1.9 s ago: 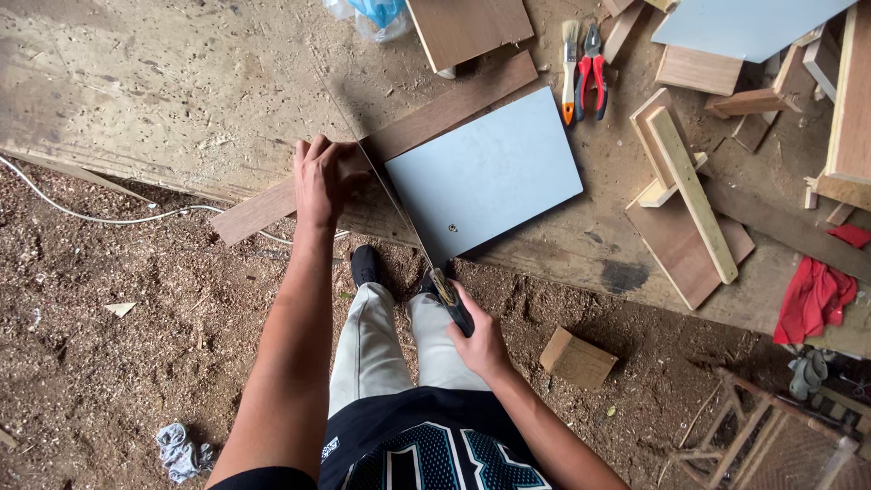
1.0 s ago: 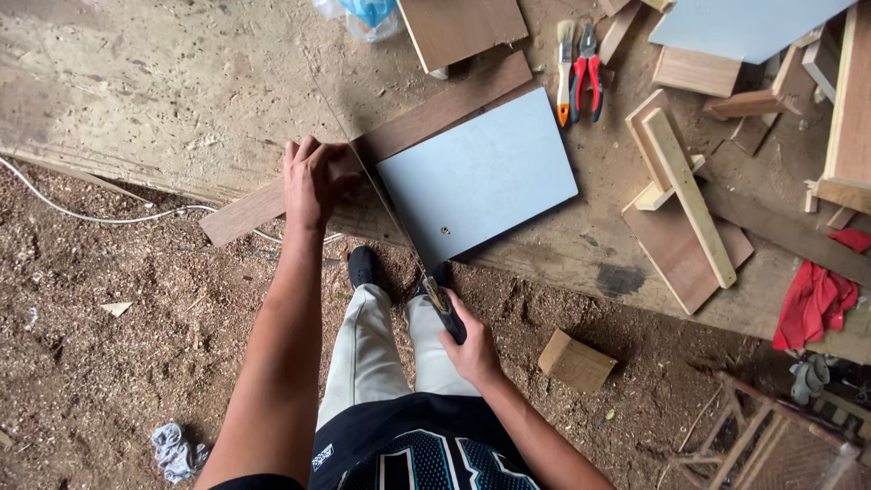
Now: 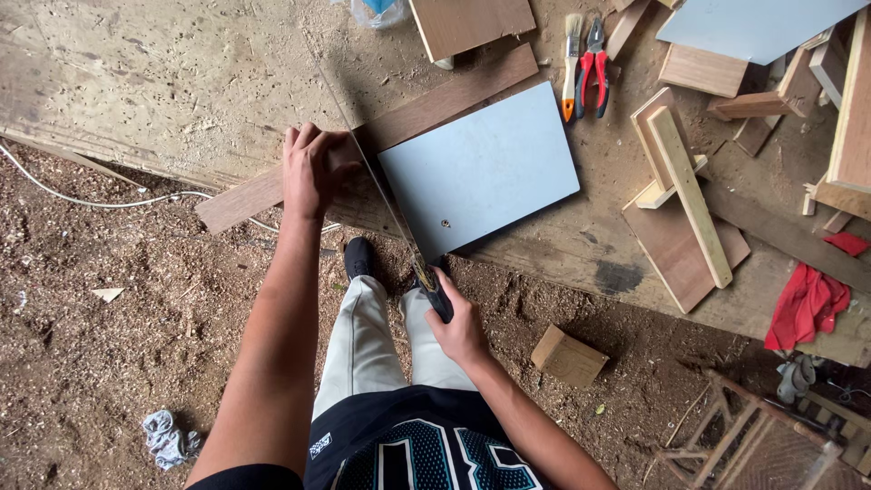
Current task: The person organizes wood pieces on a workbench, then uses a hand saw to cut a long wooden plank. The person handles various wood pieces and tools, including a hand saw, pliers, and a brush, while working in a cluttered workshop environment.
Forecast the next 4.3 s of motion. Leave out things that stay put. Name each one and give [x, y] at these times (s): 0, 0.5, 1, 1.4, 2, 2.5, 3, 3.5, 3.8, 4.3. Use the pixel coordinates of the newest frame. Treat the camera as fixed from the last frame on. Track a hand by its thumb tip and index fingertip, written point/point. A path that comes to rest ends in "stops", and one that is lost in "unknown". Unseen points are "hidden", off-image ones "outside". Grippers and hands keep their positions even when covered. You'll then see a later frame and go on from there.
right hand: [432, 308]/[437, 265] [434, 309]/[440, 267] [437, 318]/[440, 275] [437, 322]/[444, 277] [436, 321]/[441, 276] [435, 314]/[441, 271] [435, 315]/[442, 272] [436, 319]/[441, 276] [441, 324]/[447, 281] [439, 326]/[447, 281]

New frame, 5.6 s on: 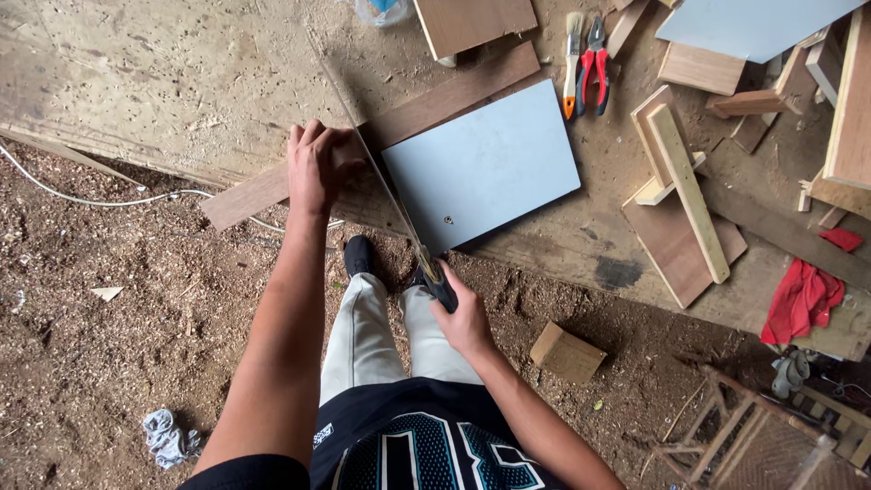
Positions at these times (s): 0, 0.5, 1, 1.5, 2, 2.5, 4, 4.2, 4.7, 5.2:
hand saw with black handle: [392, 192] [396, 193] [393, 191] [393, 193] [391, 192] [398, 206] [391, 194] [400, 209] [401, 212] [392, 194]
right hand: [436, 303]/[442, 260] [437, 306]/[444, 263] [435, 304]/[443, 263] [434, 306]/[441, 264] [432, 305]/[439, 264] [447, 317]/[451, 275] [432, 304]/[440, 263] [440, 320]/[447, 277] [440, 321]/[448, 278] [431, 307]/[439, 267]

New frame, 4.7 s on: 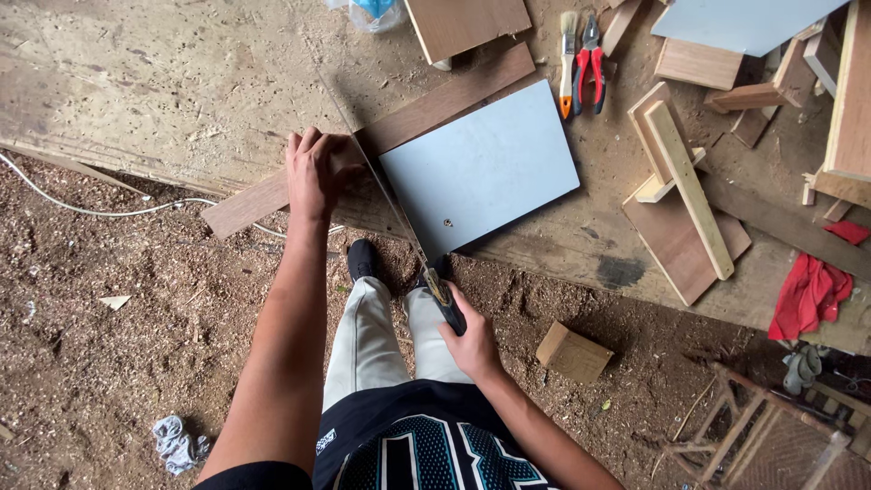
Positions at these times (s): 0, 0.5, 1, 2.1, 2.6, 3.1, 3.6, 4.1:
hand saw with black handle: [399, 211] [389, 193] [391, 199] [388, 195] [395, 208] [391, 204] [392, 207] [397, 215]

